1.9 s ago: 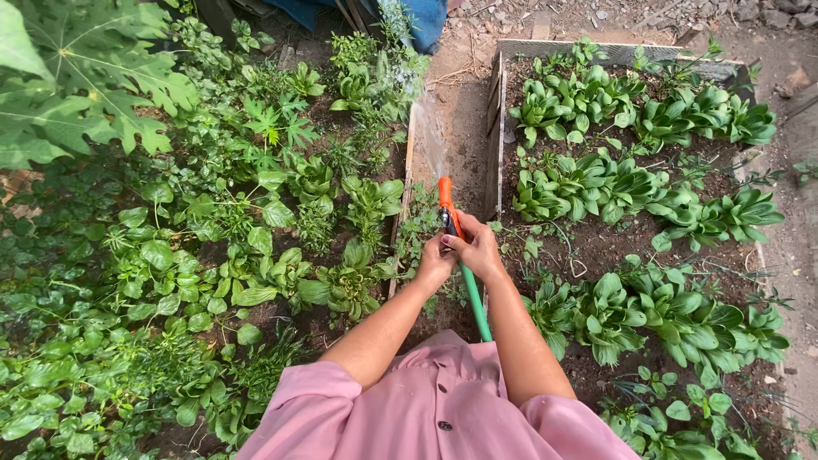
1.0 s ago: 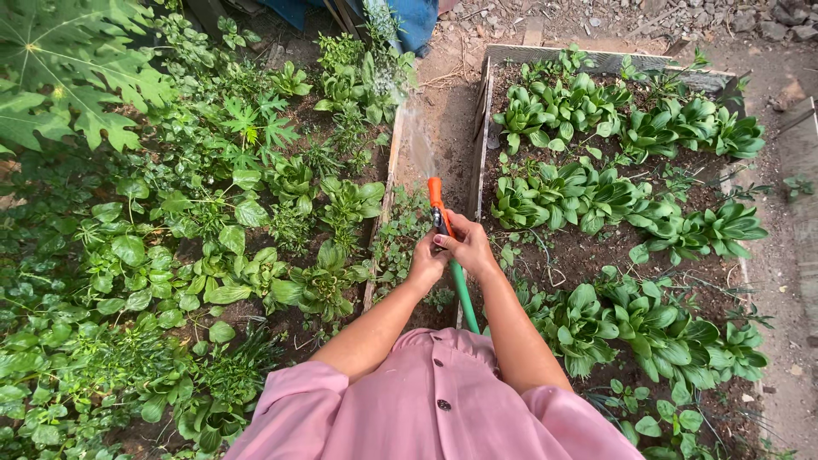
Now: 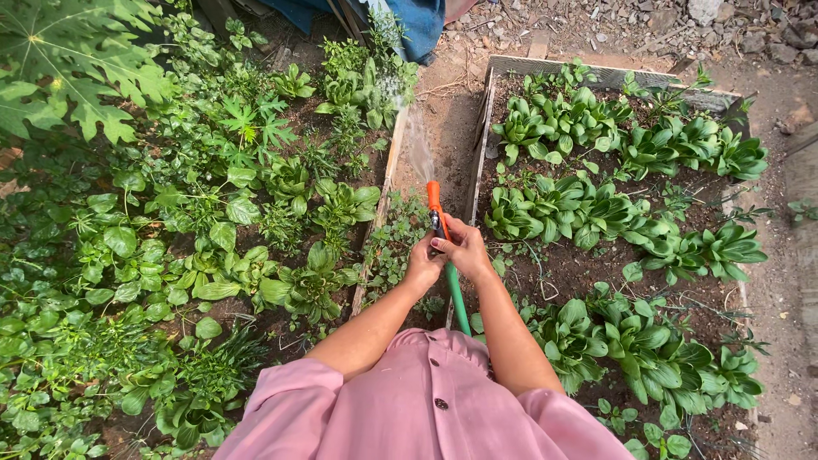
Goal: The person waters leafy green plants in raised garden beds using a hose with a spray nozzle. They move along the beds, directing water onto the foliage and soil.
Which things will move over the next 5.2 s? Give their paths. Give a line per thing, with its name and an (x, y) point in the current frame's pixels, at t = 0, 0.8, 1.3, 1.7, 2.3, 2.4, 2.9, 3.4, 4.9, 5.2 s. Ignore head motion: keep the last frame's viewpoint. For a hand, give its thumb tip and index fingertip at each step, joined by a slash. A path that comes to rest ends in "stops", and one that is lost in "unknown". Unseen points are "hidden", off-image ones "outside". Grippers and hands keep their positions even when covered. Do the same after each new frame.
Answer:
green garden hose with orange spray nozzle: (436, 215) (442, 213) (512, 199) (541, 198) (576, 211) (579, 213) (609, 215) (615, 221) (637, 222) (640, 223)
left hand: (449, 254)/(447, 230) (456, 252)/(445, 227) (511, 254)/(512, 256) (540, 253)/(544, 245) (579, 268)/(585, 265) (581, 270)/(586, 268) (607, 268)/(611, 267) (610, 272)/(612, 265) (630, 268)/(634, 266) (631, 267)/(630, 264)
right hand: (434, 244)/(437, 215) (442, 239)/(448, 212) (502, 222)/(516, 201) (530, 222)/(546, 199) (569, 233)/(586, 210) (572, 234)/(589, 212) (600, 235)/(616, 217) (606, 239)/(626, 220) (622, 235)/(652, 219) (623, 234)/(655, 222)

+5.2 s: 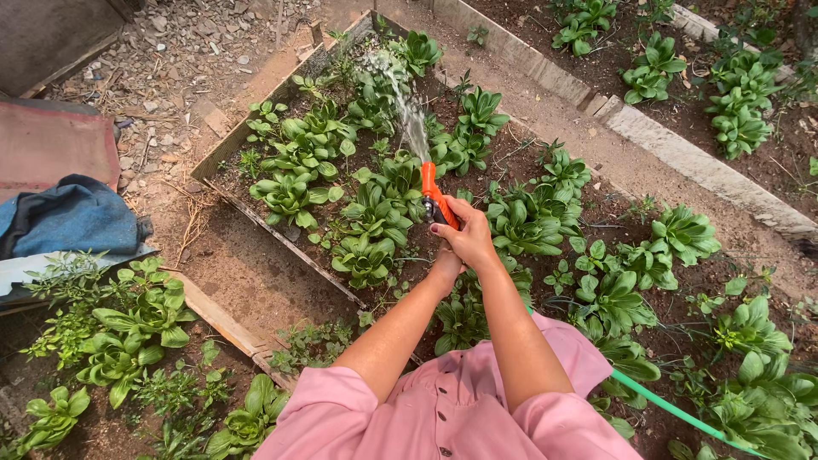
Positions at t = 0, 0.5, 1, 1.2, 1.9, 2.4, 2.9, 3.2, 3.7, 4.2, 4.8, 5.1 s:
green garden hose with orange spray nozzle: (433, 201) (431, 202) (429, 211) (425, 217) (418, 229) (421, 235) (421, 243) (413, 250) (393, 267) (394, 288) (402, 328) (417, 361)
left hand: (463, 233)/(460, 223) (457, 238)/(458, 232) (445, 246)/(456, 240) (443, 250)/(446, 241) (436, 262)/(439, 248) (442, 270)/(444, 256) (442, 281)/(447, 261) (433, 285)/(444, 269) (418, 303)/(429, 289) (429, 348)/(466, 342) (437, 389)/(480, 384) (446, 418)/(503, 430)
right hand: (433, 231)/(441, 198) (431, 228)/(438, 203) (431, 238)/(435, 212) (428, 245)/(432, 215) (423, 260)/(421, 227) (429, 270)/(429, 232) (429, 274)/(425, 248) (419, 281)/(415, 255) (403, 297)/(397, 277) (403, 323)/(396, 299) (411, 364)/(405, 346) (428, 396)/(421, 376)

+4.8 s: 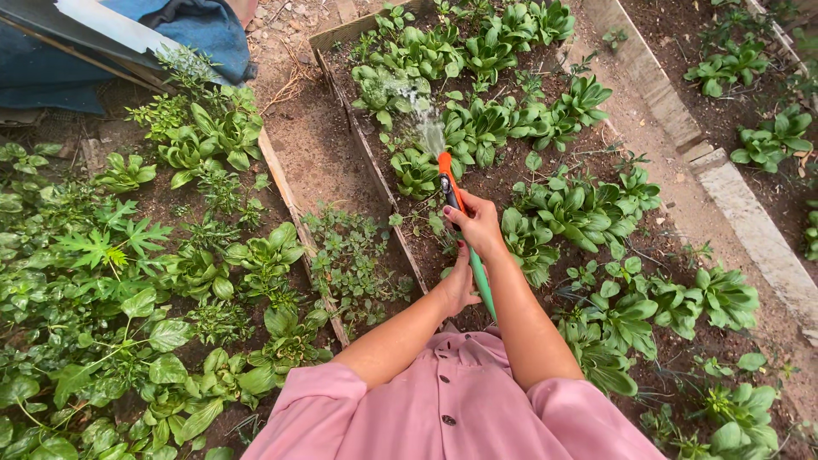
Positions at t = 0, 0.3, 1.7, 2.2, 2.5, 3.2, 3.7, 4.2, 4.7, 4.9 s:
green garden hose with orange spray nozzle: (449, 184) (451, 215) (478, 279) (504, 266) (512, 258) (539, 244) (563, 222) (579, 203) (592, 197) (591, 193)
left hand: (457, 244)/(491, 264) (456, 269)/(495, 304) (486, 326)/(515, 372) (505, 318)/(526, 356) (511, 308)/(531, 346) (529, 293)/(541, 335) (548, 268)/(557, 310) (560, 248)/(566, 289) (569, 239)/(571, 280) (571, 237)/(572, 274)
right hand: (446, 211)/(446, 198) (450, 242)/(449, 228) (477, 306)/(475, 293) (499, 297)/(502, 273) (508, 289)/(512, 264) (530, 274)/(537, 251) (552, 248)/(562, 227) (565, 226)/(579, 208) (576, 217)/(592, 200) (577, 216)/(592, 198)

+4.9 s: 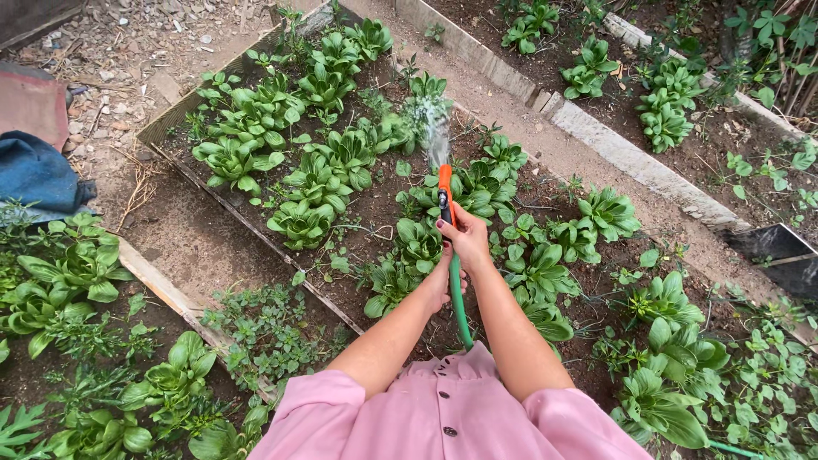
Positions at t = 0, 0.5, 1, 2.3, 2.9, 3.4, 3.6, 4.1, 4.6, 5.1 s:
green garden hose with orange spray nozzle: (445, 198) (434, 188) (415, 185) (393, 209) (379, 241) (378, 250) (380, 250) (398, 228) (433, 206) (458, 197)
left hand: (444, 243)/(461, 274) (434, 233)/(452, 261) (419, 230)/(439, 254) (407, 246)/(437, 264) (401, 276)/(435, 290) (401, 284)/(438, 301) (402, 283)/(441, 303) (412, 270)/(440, 285) (436, 252)/(454, 280) (454, 240)/(471, 260)
right hand: (439, 224)/(446, 202) (429, 215)/(434, 190) (413, 212)/(415, 189) (396, 231)/(393, 215) (385, 263)/(381, 249) (386, 271)/(382, 256) (387, 271)/(383, 257) (400, 254)/(400, 235) (429, 235)/(432, 215) (449, 222)/(458, 200)

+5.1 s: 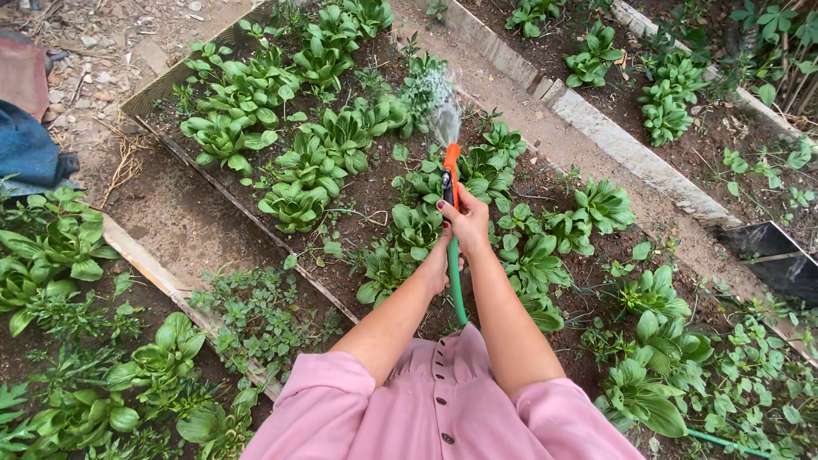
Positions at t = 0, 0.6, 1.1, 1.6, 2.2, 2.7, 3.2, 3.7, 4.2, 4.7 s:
green garden hose with orange spray nozzle: (450, 179) (453, 173) (453, 172) (452, 172) (456, 183) (462, 213) (444, 241) (442, 290) (464, 351) (517, 379)
left hand: (444, 224)/(461, 245) (448, 218)/(462, 240) (447, 216)/(463, 239) (447, 217)/(462, 240) (446, 235)/(471, 258) (474, 275)/(497, 302) (475, 315)/(503, 331) (502, 362)/(530, 384) (523, 431)/outside (580, 459)/outside
right hand: (439, 205)/(450, 182) (443, 199)/(455, 176) (442, 198)/(454, 174) (442, 197)/(454, 176) (448, 209)/(455, 189) (459, 241)/(463, 219) (449, 274)/(446, 253) (450, 323)/(444, 303) (470, 378)/(463, 364) (526, 404)/(516, 390)

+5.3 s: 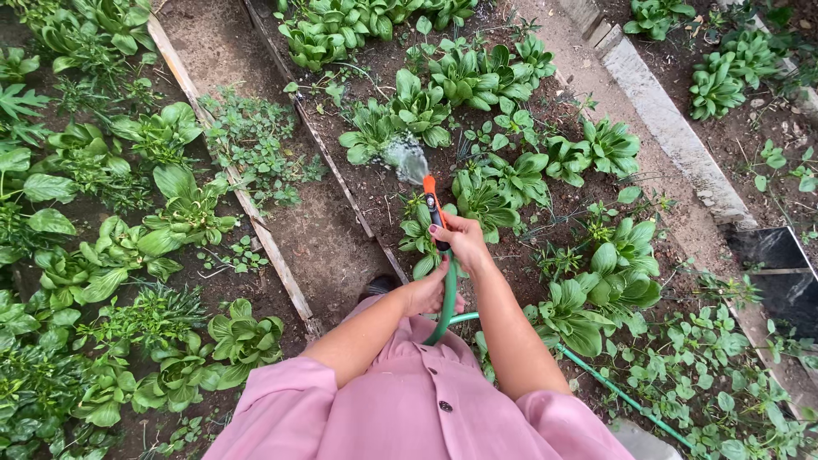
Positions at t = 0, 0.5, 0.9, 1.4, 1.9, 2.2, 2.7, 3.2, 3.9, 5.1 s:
green garden hose with orange spray nozzle: (433, 206) (449, 212) (455, 212) (460, 212) (468, 204) (470, 194) (475, 166) (483, 159) (487, 157) (522, 152)
left hand: (444, 257)/(464, 302) (447, 250)/(461, 283) (452, 250)/(460, 272) (457, 248)/(460, 273) (458, 240)/(462, 268) (461, 230)/(464, 257) (463, 204)/(463, 230) (467, 196)/(466, 223) (472, 191)/(470, 220) (501, 186)/(495, 216)
right hand: (434, 228)/(433, 214) (445, 237)/(445, 224) (449, 236)/(450, 221) (452, 234)/(453, 220) (458, 229)/(462, 208) (459, 218)/(459, 208) (459, 191)/(462, 179) (465, 183)/(470, 170) (469, 179)/(475, 168) (501, 172)/(509, 162)

